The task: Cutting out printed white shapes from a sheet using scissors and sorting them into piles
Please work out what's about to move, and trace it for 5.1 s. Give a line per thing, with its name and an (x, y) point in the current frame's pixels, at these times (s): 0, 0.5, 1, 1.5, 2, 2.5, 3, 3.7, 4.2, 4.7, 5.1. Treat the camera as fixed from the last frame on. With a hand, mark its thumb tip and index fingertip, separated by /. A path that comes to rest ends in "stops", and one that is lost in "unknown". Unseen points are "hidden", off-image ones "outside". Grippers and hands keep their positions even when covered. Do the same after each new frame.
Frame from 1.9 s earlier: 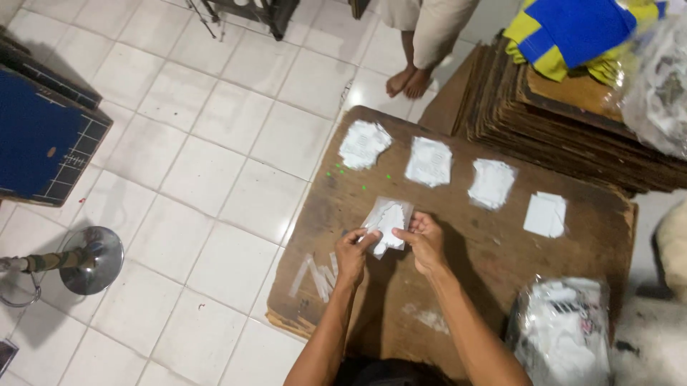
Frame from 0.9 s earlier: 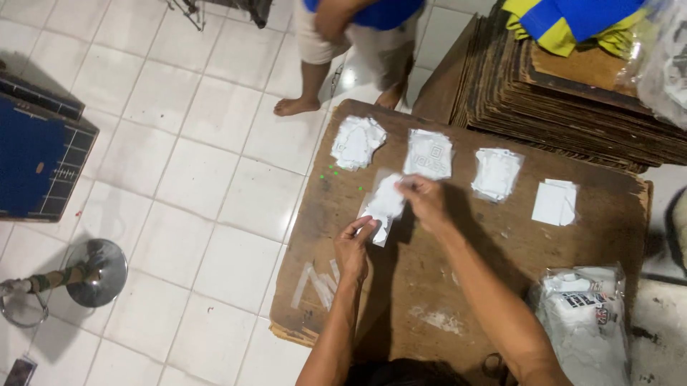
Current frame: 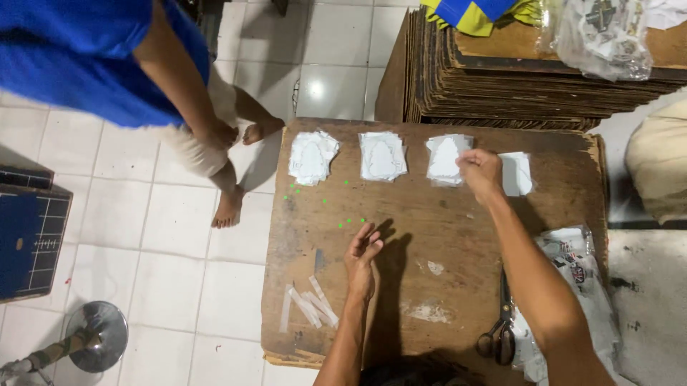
black scissors: (501, 325) (501, 325) (501, 325) (501, 325) (501, 325) (501, 325) (501, 325) (498, 322) (499, 327) (445, 339) (431, 316)
clear strip printed with white shapes: hidden hidden hidden (552, 365) outside (427, 312) (397, 264) (393, 256) (389, 255) (393, 253) (394, 254)
left hand: (382, 243)/(369, 225) (416, 259)/(407, 241) (508, 344)/(507, 325) (495, 362)/(491, 343) outside (403, 322)/(417, 298) (413, 286)/(409, 270) (407, 270)/(397, 259) (411, 269)/(398, 256) (414, 266)/(403, 255) (416, 267)/(403, 256)
right hand: (458, 161)/(459, 153) (550, 311)/(567, 307) (562, 360)/(598, 365) (572, 358)/(575, 353) outside (476, 307)/(484, 297) (439, 270)/(448, 268) (479, 345)/(493, 334) (479, 350)/(500, 326) (452, 355)/(443, 344) (433, 329)/(425, 322)

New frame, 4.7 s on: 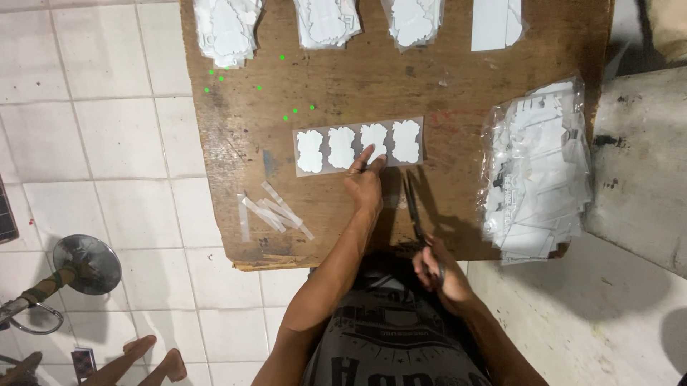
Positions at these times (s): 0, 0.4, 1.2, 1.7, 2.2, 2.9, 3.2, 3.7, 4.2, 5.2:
black scissors: (419, 231) (402, 211) (402, 198) (406, 170) (443, 136) (407, 218) (405, 213) (406, 203) (406, 170) (415, 236)
clear strip printed with white shapes: (359, 146) (360, 147) (366, 150) (362, 157) (376, 153) (379, 151) (380, 151) (381, 152) (366, 161) (388, 150)
left hand: (384, 158)/(370, 146) (386, 159)/(370, 147) (393, 163)/(378, 151) (392, 172)/(377, 160) (389, 166)/(378, 153) (392, 165)/(378, 152) (393, 166)/(379, 152) (395, 166)/(380, 152) (393, 177)/(377, 162) (390, 166)/(378, 154)
right hand: (426, 244)/(417, 233) (405, 222)/(397, 215) (400, 214)/(399, 208) (406, 186)/(405, 180) (418, 168)/(448, 139) (414, 231)/(406, 220) (408, 225)/(404, 216) (404, 220)/(406, 208) (406, 188)/(408, 178) (424, 253)/(417, 234)

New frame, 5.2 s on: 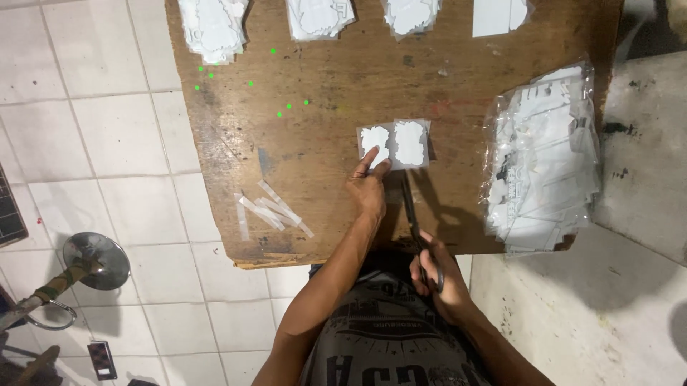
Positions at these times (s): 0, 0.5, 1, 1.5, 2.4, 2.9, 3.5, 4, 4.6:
black scissors: (415, 233) (410, 210) (408, 206) (407, 177) (475, 179) stops
clear strip printed with white shapes: (386, 145) (384, 146) (384, 146) (384, 147) (353, 153) (345, 152) (340, 141) (318, 157) (302, 119)
scalloped white cutout: hidden hidden hidden hidden (411, 144) (396, 153) (369, 135) (225, 9) (216, 14)
left hand: (389, 161)/(377, 148) (397, 164)/(381, 149) (398, 161)/(380, 147) (398, 166)/(381, 149) (360, 173)/(348, 168) (350, 168)/(343, 163) (344, 155)/(334, 150) (315, 173)/(305, 170) (310, 131)/(293, 124)
right hand: (424, 251)/(417, 231) (414, 226)/(410, 212) (408, 225)/(410, 209) (407, 194)/(410, 181) (398, 156)/(434, 127) (401, 154)/(407, 155) (377, 135)/(384, 140) (244, 16)/(244, 5) (321, 119)/(323, 110)

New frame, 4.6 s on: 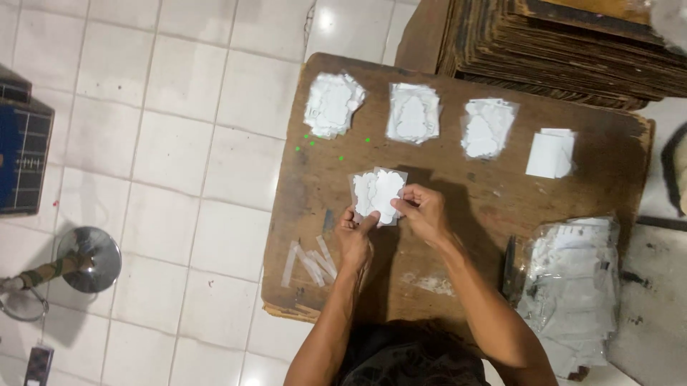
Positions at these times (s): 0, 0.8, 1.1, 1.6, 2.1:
clear strip printed with white shapes: (370, 196) (375, 192) (376, 187) (424, 197) (549, 157)
scalloped white cutout: (391, 193) (416, 116) stops
scalloped white cutout: hidden (389, 194) (483, 136) (486, 131) (486, 131)
left hand: (382, 210)/(368, 200) (387, 206)/(373, 200) (379, 200)/(378, 197) (424, 203)/(428, 203) (420, 228)/(419, 219)
right hand: (392, 202)/(397, 197) (395, 214)/(395, 207) (491, 158)/(489, 152) (440, 212)/(441, 204) (569, 166)/(587, 163)

